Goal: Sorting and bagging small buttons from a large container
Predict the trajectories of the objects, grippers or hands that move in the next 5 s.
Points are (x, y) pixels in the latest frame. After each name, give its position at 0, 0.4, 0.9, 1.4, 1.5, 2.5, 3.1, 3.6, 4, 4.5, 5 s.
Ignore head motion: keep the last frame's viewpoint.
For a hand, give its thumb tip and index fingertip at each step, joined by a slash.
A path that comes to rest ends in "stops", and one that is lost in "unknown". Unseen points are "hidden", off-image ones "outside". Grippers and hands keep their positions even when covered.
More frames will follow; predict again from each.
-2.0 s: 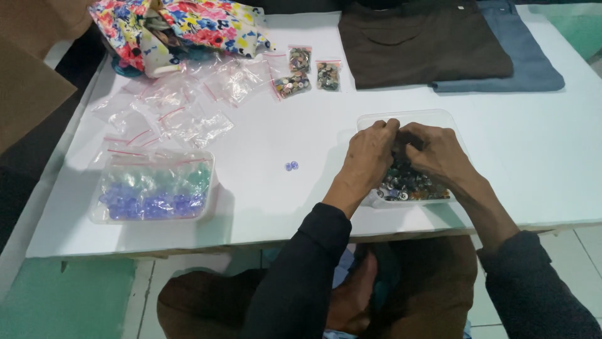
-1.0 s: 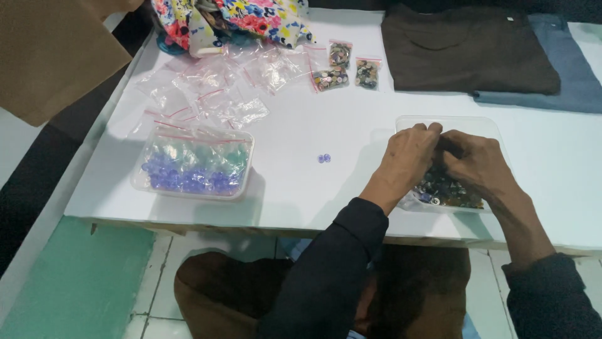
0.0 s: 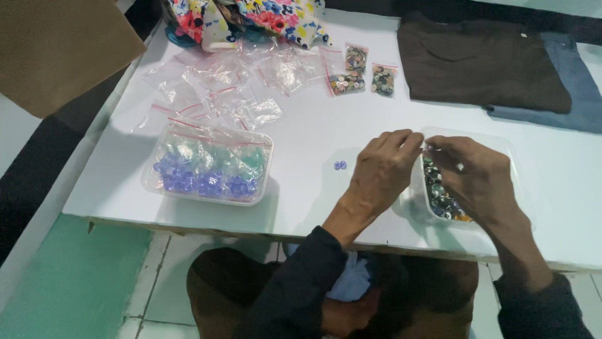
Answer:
small purple button: (424, 147) (336, 163) hidden hidden hidden hidden hidden hidden hidden hidden hidden
left hand: (415, 147)/(420, 140) (335, 167)/(336, 159) (335, 171)/(337, 164) (341, 175)/(342, 164) (342, 176)/(343, 164) (342, 176)/(350, 161) (352, 169)/(358, 148) (447, 183)/(455, 182) (436, 192)/(442, 191) (440, 193)/(449, 189) (439, 179)/(457, 173)
right hand: (432, 159)/(432, 140) (351, 179)/(349, 168) (342, 175)/(345, 159) (346, 179)/(350, 166) (347, 179)/(350, 166) (355, 176)/(357, 163) (369, 181)/(374, 158) (487, 202)/(465, 188) (474, 188)/(460, 178) (484, 204)/(465, 192) (498, 203)/(482, 198)

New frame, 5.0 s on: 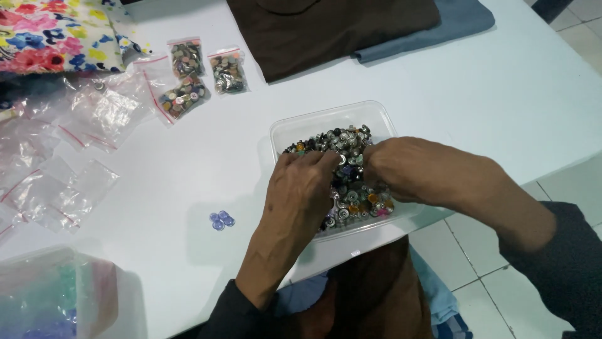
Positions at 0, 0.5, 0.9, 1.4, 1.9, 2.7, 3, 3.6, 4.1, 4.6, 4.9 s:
small purple button: hidden hidden hidden hidden hidden hidden hidden (196, 250) (205, 227) hidden hidden
left hand: (321, 178)/(336, 164) (320, 182)/(335, 168) (323, 187)/(335, 173) (315, 173)/(332, 149) (313, 167)/(334, 144) (313, 163)/(318, 135) (313, 153)/(321, 154) (205, 251)/(198, 242) (220, 238)/(202, 219) (222, 237)/(204, 212) (226, 239)/(209, 214)
right hand: (390, 179)/(374, 178) (370, 169)/(352, 162) (377, 178)/(367, 165) (364, 153)/(344, 140) (349, 186)/(332, 178) (331, 158)/(316, 146) (333, 148)/(326, 137) (240, 260)/(222, 259) (230, 234)/(226, 211) stops

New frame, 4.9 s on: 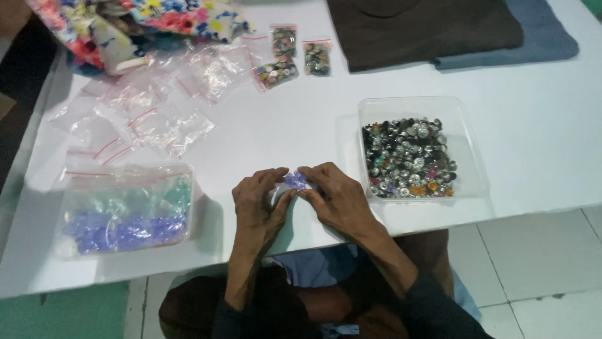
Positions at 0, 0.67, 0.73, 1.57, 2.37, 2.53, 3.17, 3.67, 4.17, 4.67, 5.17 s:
left hand: (297, 194)/(288, 170) (314, 182)/(316, 170) (341, 183)/(345, 173) (393, 164)/(405, 134) (397, 167)/(401, 146) (397, 170)/(400, 146) (404, 169)/(414, 157) (402, 147)/(406, 137) (398, 149)/(400, 138) (400, 152)/(399, 141) (398, 156)/(399, 146)
right hand: (301, 190)/(300, 171) (337, 216)/(336, 197) (370, 217)/(366, 194) (405, 198)/(413, 189) (413, 156)/(403, 153) (413, 158)/(404, 150) (411, 162)/(404, 148) (402, 181)/(388, 180) (432, 171)/(421, 174) (444, 190)/(427, 185) (438, 175)/(423, 176)

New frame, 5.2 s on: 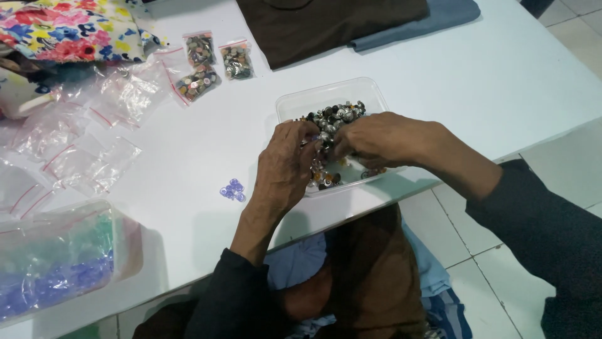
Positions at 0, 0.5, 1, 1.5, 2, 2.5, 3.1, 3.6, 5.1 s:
small purple button: (315, 137) (313, 138) (312, 139) (282, 162) (251, 186) (216, 212) hidden hidden hidden
left hand: (317, 144)/(317, 135) (316, 144)/(316, 135) (315, 144)/(315, 135) (316, 142)/(316, 134) (314, 141)/(312, 132) (221, 214)/(213, 206) (225, 212)/(214, 197) (228, 212)/(204, 189) (115, 233)/(115, 219)
right hand: (363, 155)/(352, 158) (387, 154)/(380, 159) (357, 135)/(352, 135) (339, 133)/(328, 134) (324, 128)/(316, 115) (255, 213)/(234, 210) (241, 206)/(235, 186) (238, 205)/(235, 179) (123, 186)/(108, 172)

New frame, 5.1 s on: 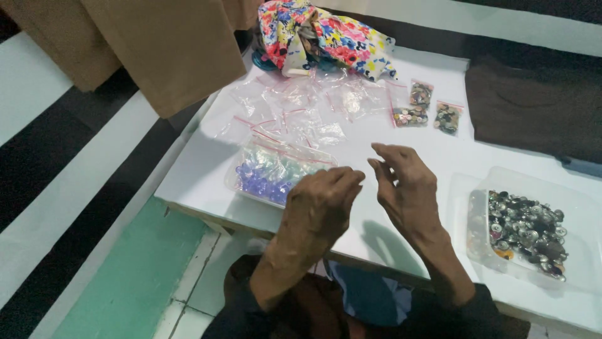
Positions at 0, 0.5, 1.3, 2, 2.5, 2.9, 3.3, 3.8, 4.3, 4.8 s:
small clear zip bag: hidden hidden hidden (390, 107) (401, 161) (408, 177) (419, 183) (422, 193) (421, 198) (421, 192)
left hand: (358, 188)/(366, 180) (290, 121)/(297, 116) (295, 110)/(301, 88) (370, 103)/(366, 99) (392, 159)/(387, 155) (406, 180)/(408, 180) (418, 188)/(425, 184) (422, 205)/(428, 200) (410, 201)/(411, 197) (405, 195)/(413, 195)
right hand: (373, 161)/(373, 147) (309, 125)/(306, 111) (322, 102)/(316, 100) (404, 118)/(397, 112) (409, 159)/(426, 146) (411, 189)/(416, 166) (422, 199)/(431, 172) (437, 199)/(440, 188) (433, 200)/(434, 189) (434, 210)/(419, 199)

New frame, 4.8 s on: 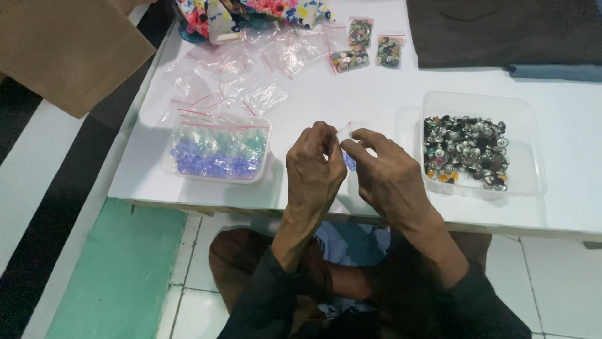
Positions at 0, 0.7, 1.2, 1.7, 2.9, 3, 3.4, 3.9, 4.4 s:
small clear zip bag: (343, 136) (372, 152) (367, 159) (340, 155) (322, 166) (325, 167) (323, 167) (319, 161) (322, 160)
small purple button: hidden hidden hidden hidden (356, 134) (336, 138) (326, 146) (315, 155) (318, 155)
left hand: (330, 141)/(335, 140) (356, 172)/(369, 136) (338, 158)/(358, 156) (323, 156)/(322, 164) (316, 154)/(305, 141) (319, 155)/(307, 141) (317, 151)/(308, 143) (310, 147)/(299, 139) (307, 149)/(305, 141)
right hand: (359, 151)/(341, 143) (380, 151)/(373, 142) (379, 159)/(374, 153) (360, 166)/(343, 145) (349, 144)/(351, 132) (336, 146)/(332, 132) (327, 147)/(310, 127) (356, 156)/(336, 149) (361, 157)/(358, 150)

